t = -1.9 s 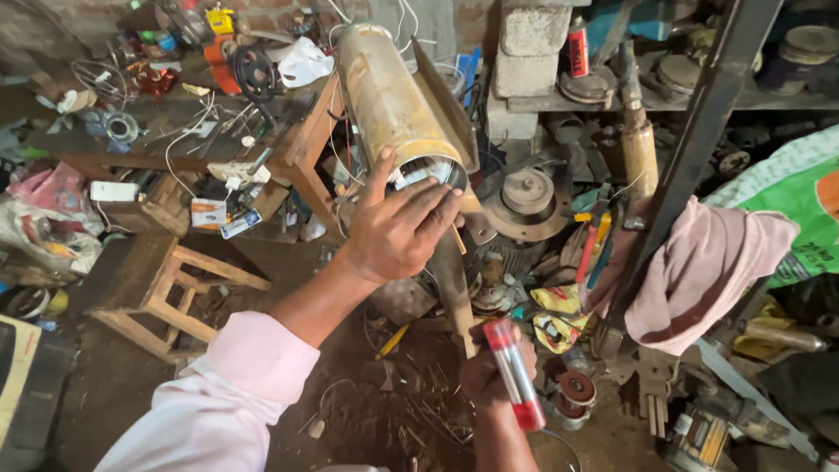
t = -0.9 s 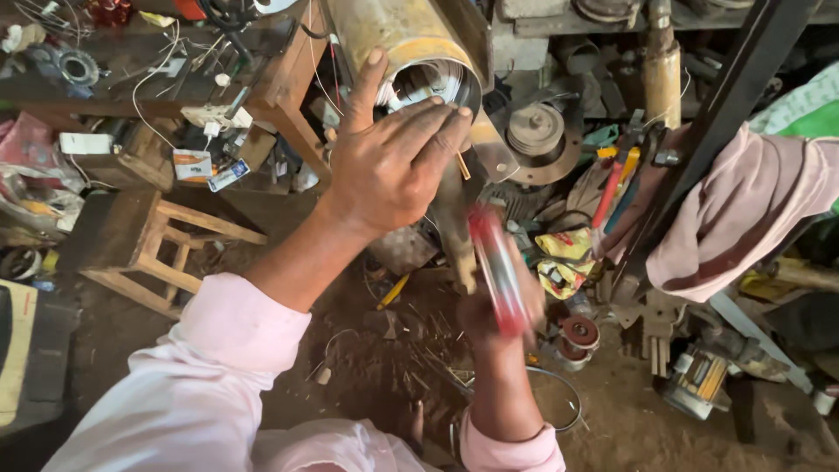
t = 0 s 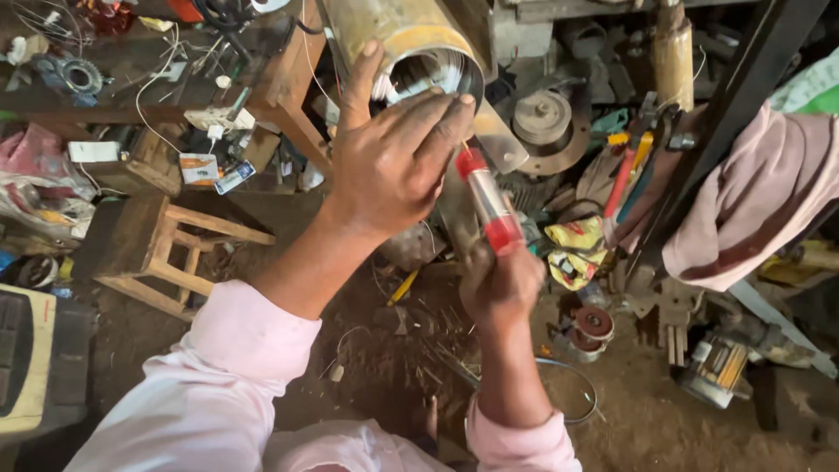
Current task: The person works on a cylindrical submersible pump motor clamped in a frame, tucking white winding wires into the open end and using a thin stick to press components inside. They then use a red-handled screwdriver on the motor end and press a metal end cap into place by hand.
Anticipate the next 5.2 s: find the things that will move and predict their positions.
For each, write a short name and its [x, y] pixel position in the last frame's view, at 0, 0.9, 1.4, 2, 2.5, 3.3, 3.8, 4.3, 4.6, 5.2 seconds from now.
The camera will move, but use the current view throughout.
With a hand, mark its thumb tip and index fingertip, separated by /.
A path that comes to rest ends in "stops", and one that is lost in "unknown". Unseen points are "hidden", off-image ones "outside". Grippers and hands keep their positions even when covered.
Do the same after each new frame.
mallet with red-tipped metal head: [489, 199] [509, 230] [470, 199] [515, 258] [524, 265] [528, 251] [503, 227] [481, 200] [483, 228] [527, 300]
thin wooden stick: [464, 143] [462, 148] [457, 136] [455, 136] [453, 138] [443, 116] [436, 101] [445, 121] stops
left hand: [451, 124]/[462, 100] [451, 144]/[458, 104] [440, 128]/[444, 98] [438, 120]/[446, 89] [432, 125]/[445, 96] [436, 124]/[442, 92] [411, 192]/[413, 141] [413, 167]/[436, 122] [409, 177]/[434, 125] [413, 168]/[435, 118]
right hand: [501, 257]/[497, 246] [495, 263]/[496, 256] [485, 251]/[481, 245] [475, 232]/[472, 228] [472, 232]/[479, 225] [490, 233]/[493, 223] [482, 253]/[479, 243] [471, 234]/[473, 220] [471, 230]/[474, 213] [471, 225]/[479, 206]

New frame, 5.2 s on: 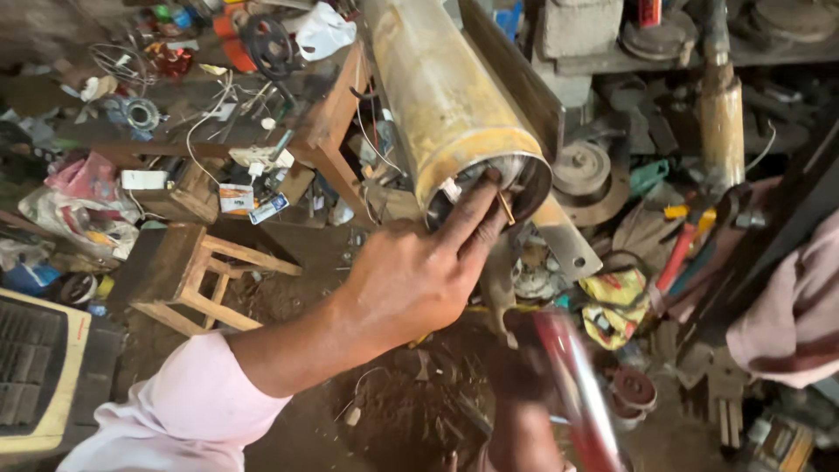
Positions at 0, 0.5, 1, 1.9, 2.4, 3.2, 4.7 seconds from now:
mallet with red-tipped metal head: [577, 388] [526, 257] [516, 277] [535, 291] [581, 347] [578, 324] outside
left hand: [464, 252]/[491, 203] [468, 248]/[484, 213] [455, 252]/[470, 227] [463, 242]/[458, 238] [463, 245]/[465, 219] [469, 246]/[476, 221] [469, 172]/[447, 150]
right hand: [514, 297]/[524, 279] [510, 291]/[518, 274] [510, 307]/[521, 278] [505, 289]/[510, 275] [523, 307]/[527, 288] [550, 321]/[536, 318] outside

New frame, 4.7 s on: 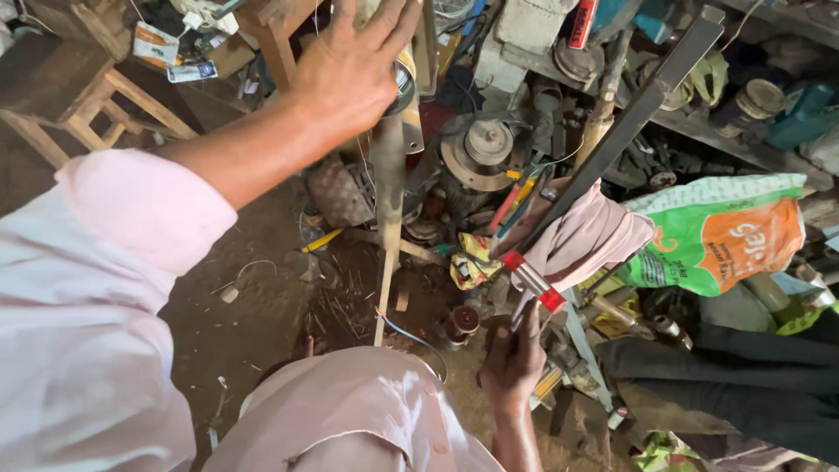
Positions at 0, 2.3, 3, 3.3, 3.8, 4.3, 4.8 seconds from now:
left hand: [376, 83]/[366, 62] outside [226, 232]/[216, 192] [349, 172]/[347, 157] [364, 97]/[341, 97] [374, 121]/[366, 113] [360, 118]/[357, 122]
right hand: [509, 328]/[538, 296] [291, 329]/[301, 317] [452, 200]/[456, 195] [429, 144]/[437, 126] [417, 71]/[437, 72] [412, 82]/[431, 73] [423, 158]/[433, 143]

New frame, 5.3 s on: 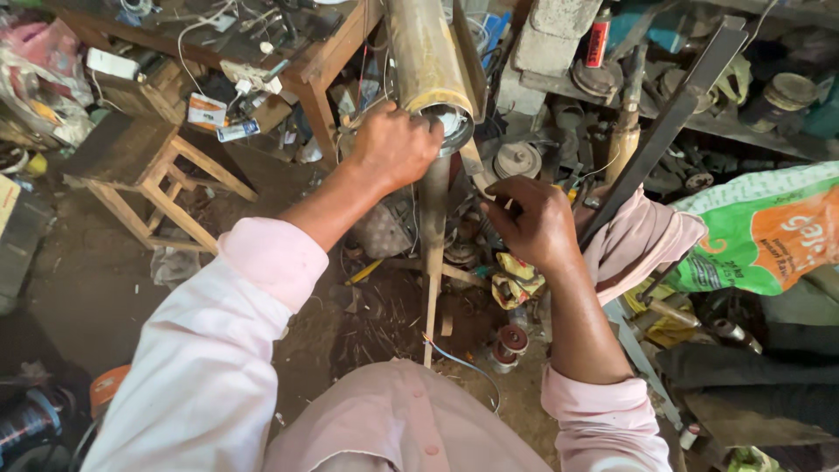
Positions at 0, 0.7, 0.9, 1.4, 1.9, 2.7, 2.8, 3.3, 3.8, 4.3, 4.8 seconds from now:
left hand: [424, 140]/[422, 140] [417, 130]/[418, 125] [419, 126]/[411, 125] [436, 162]/[435, 134] [418, 139]/[425, 119] [428, 144]/[431, 138] [431, 145]/[435, 131] [410, 182]/[408, 156] [238, 321]/[231, 320] outside [26, 445]/[20, 439]
right hand: [486, 206]/[493, 192] [432, 140]/[442, 127] [439, 130]/[443, 124] [444, 122]/[445, 116] [447, 129]/[454, 128] [442, 129]/[451, 132] [440, 136]/[450, 142] [448, 164]/[447, 164] [343, 278]/[341, 264] [335, 313]/[332, 296] [343, 325]/[354, 321]

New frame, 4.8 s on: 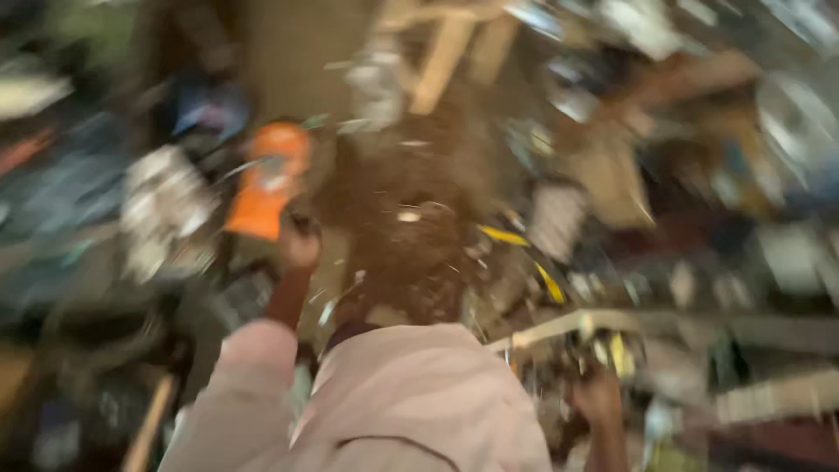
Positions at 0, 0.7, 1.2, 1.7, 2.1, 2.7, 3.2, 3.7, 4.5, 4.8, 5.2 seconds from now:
left hand: [303, 214]/[299, 202] [793, 427]/[834, 407] outside outside/[831, 343] outside/[830, 350] [837, 367]/[826, 363] outside [812, 394]/[805, 376] outside outside outside
right hand: [565, 353]/[567, 351] outside outside outside outside outside outside outside outside outside outside

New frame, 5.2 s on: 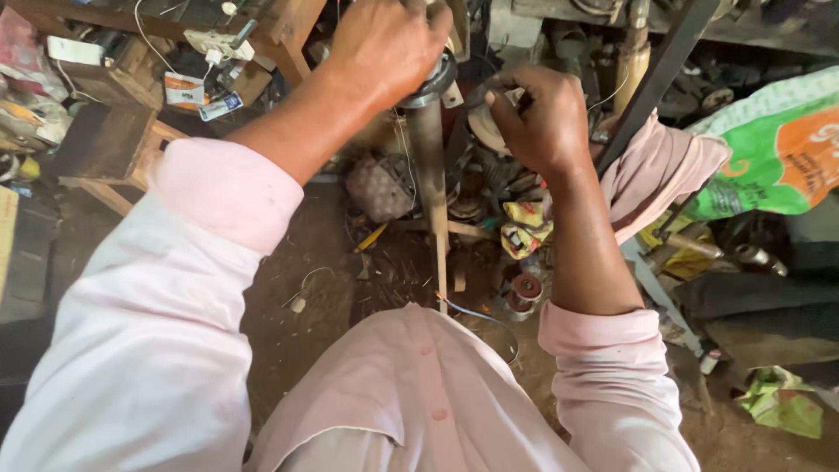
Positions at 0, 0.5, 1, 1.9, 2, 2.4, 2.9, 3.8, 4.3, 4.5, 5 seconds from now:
long flat metal strip with a hole: [451, 93] hidden hidden hidden hidden hidden hidden hidden hidden [502, 111] [496, 98]
right hand: [490, 96]/[497, 83] [486, 118]/[492, 105] [442, 124]/[438, 98] [441, 97]/[441, 76] [443, 97]/[430, 65] [448, 100]/[430, 71] [460, 85]/[462, 90] [406, 149]/[418, 116] [412, 123]/[431, 95] [499, 105]/[491, 128] [534, 144]/[532, 166]

